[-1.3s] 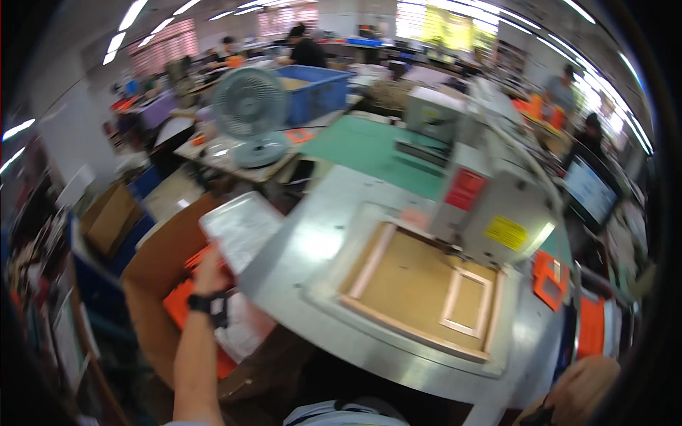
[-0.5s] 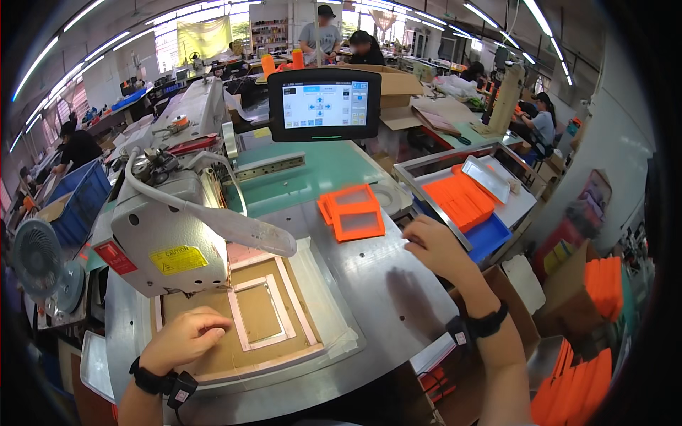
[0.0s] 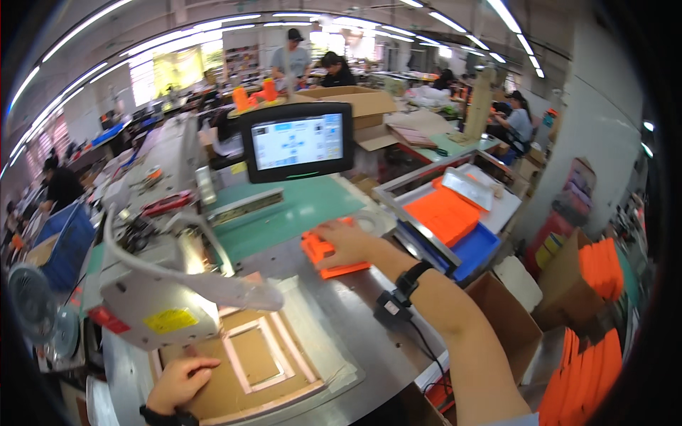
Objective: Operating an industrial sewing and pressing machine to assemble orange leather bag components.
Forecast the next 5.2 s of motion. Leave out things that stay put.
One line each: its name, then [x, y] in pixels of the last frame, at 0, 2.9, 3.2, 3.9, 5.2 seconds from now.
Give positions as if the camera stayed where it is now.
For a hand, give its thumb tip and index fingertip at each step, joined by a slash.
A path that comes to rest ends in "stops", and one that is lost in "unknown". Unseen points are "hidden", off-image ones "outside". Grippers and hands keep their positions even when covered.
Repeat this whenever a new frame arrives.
thick stack of orange window frames: hidden [458, 218] [478, 214] [477, 239] [392, 310]
right hand: [319, 272]/[312, 233] [453, 232]/[468, 209] [473, 221]/[495, 204] [486, 242]/[476, 226] [395, 342]/[420, 278]

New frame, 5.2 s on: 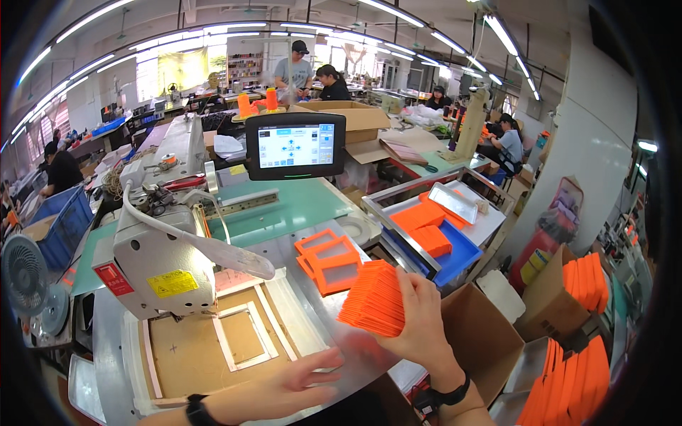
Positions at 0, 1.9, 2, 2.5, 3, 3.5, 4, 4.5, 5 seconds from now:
thick stack of orange window frames: [375, 298] [384, 318] [384, 316] [391, 314] [352, 290] [350, 287] [353, 304] [360, 309] [359, 303]
left hand: [334, 391]/[337, 348] [379, 352]/[363, 327] [379, 353]/[362, 327] [368, 341]/[344, 284] [355, 313]/[317, 263] [365, 311]/[320, 263] [352, 369]/[351, 322] [366, 383]/[363, 345] [367, 386]/[363, 347]
right hand: [377, 330]/[401, 269] [377, 366]/[415, 299] [375, 366]/[412, 300] [406, 330]/[405, 276] [377, 301]/[373, 260] [364, 303]/[371, 258] [371, 314]/[375, 284] [386, 330]/[397, 304] [388, 353]/[395, 314]

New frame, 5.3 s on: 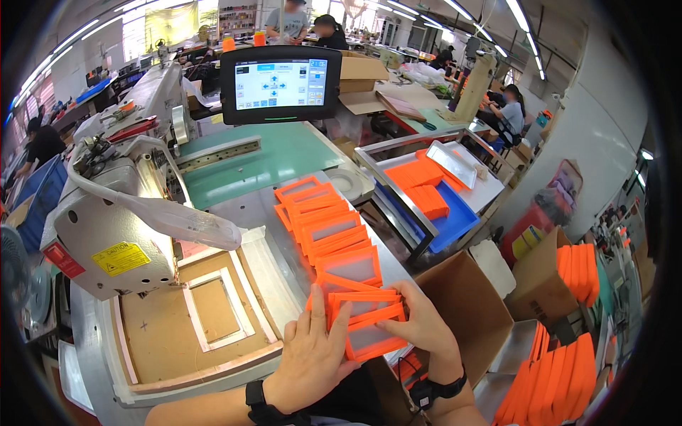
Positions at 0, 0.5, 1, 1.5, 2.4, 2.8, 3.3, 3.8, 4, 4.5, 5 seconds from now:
thick stack of orange window frames: [345, 268] [342, 249] stops
thin stack of orange window frames: hidden [369, 323] [381, 318] [427, 309] [440, 200] [436, 197] [442, 195] [442, 195] [442, 195] hidden hidden
single orange window frame: hidden hidden hidden [362, 292] [362, 292] [362, 292] [362, 292] [362, 292] [364, 290] [372, 302] [234, 298]
left hand: [356, 365]/[347, 306] [347, 357]/[325, 283] [356, 361]/[348, 297] [364, 374]/[367, 315] [344, 386]/[354, 347] [338, 399]/[354, 348] [337, 398]/[359, 341] [347, 376]/[365, 332] [347, 376]/[360, 335] [265, 390]/[270, 346] [172, 340]/[171, 309]
right hand: [381, 324]/[385, 293] [379, 325]/[388, 294] [387, 330]/[401, 289] [421, 310]/[428, 271] [442, 220]/[444, 208] [436, 214]/[445, 199] [456, 201]/[457, 202] [391, 298]/[385, 260] [388, 295]/[380, 260] [397, 284]/[399, 268] [242, 278]/[242, 275]

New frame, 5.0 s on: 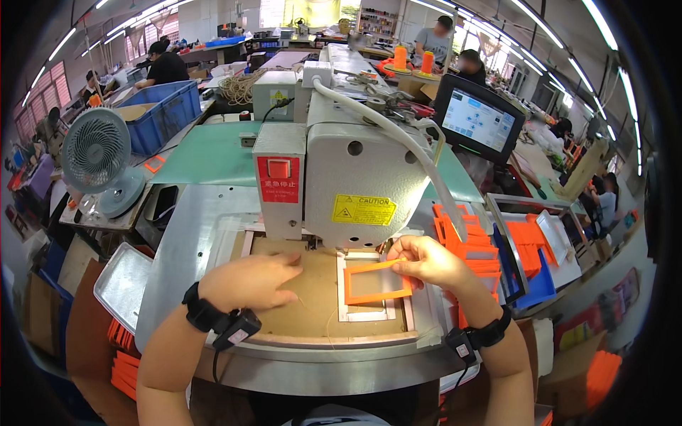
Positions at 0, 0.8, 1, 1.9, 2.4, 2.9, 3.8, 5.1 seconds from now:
single orange window frame: [377, 282] [378, 293] [368, 291] [365, 290] [365, 291] [365, 297] [363, 291] [373, 288]
left hand: [292, 298]/[300, 269] [292, 320]/[291, 292] [292, 313]/[291, 290] [313, 339]/[334, 308] [328, 331]/[343, 289] [349, 325]/[352, 279] [321, 323]/[352, 310] [332, 324]/[352, 311]
right hand: [394, 268]/[392, 265] [384, 263]/[377, 262] [378, 275]/[375, 253] [387, 307]/[366, 275] [387, 307]/[363, 283] [378, 295]/[376, 278] [380, 313]/[376, 284] [524, 337]/[522, 328]

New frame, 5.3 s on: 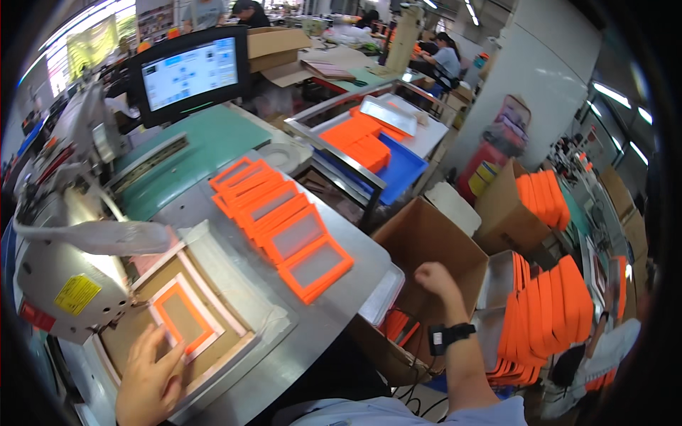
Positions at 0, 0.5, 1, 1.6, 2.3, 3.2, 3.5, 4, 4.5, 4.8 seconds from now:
orange bag panel with silver lining and white cross: [384, 296] [381, 287] [382, 285] [385, 282] [477, 162] outside [160, 395] [132, 332] [130, 323] [134, 326]
left hand: [179, 378]/[181, 349] [176, 401]/[180, 375] [192, 412]/[188, 386] [190, 409]/[163, 396] [183, 416]/[153, 399] outside outside [103, 381]/[95, 372] [100, 373]/[93, 363] [105, 377]/[99, 368]
right hand: [416, 280]/[415, 278] [384, 304]/[392, 303] [391, 298]/[403, 284] [405, 271]/[408, 269] [488, 218]/[490, 204] [403, 413]/[360, 341] [254, 353]/[238, 323] [203, 298]/[199, 276] [200, 282]/[195, 262] [201, 287]/[195, 266]

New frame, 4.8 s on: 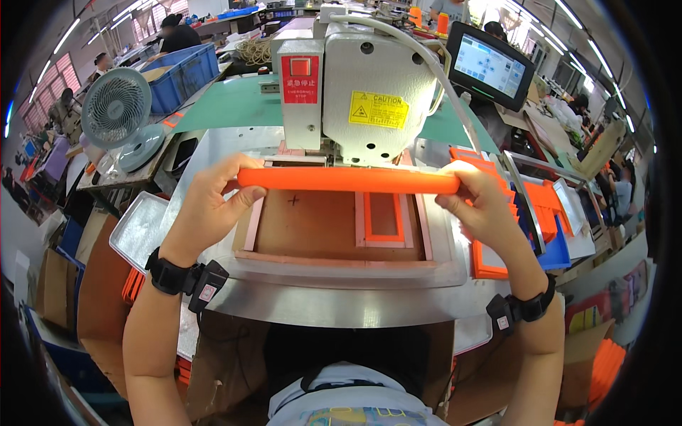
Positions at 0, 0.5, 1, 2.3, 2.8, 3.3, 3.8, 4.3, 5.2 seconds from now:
orange bag panel with silver lining and white cross: [348, 180] [356, 200] [362, 243] [349, 177] [342, 210] [344, 212] [343, 217] [346, 216] [354, 211]
left hand: [266, 190]/[260, 182] [269, 224]/[261, 204] [249, 166]/[263, 148] [260, 185]/[260, 166] [269, 261]/[274, 249] [284, 271]/[278, 257] [321, 257]/[344, 197] [323, 270]/[340, 211] [311, 277]/[323, 208]
right hand: [434, 200]/[437, 184] [447, 212]/[452, 195] [494, 179]/[472, 176] [436, 200]/[441, 185] [425, 254]/[421, 244] [416, 281]/[413, 252] [415, 282]/[413, 250] [415, 285]/[416, 253] [398, 229]/[403, 194]

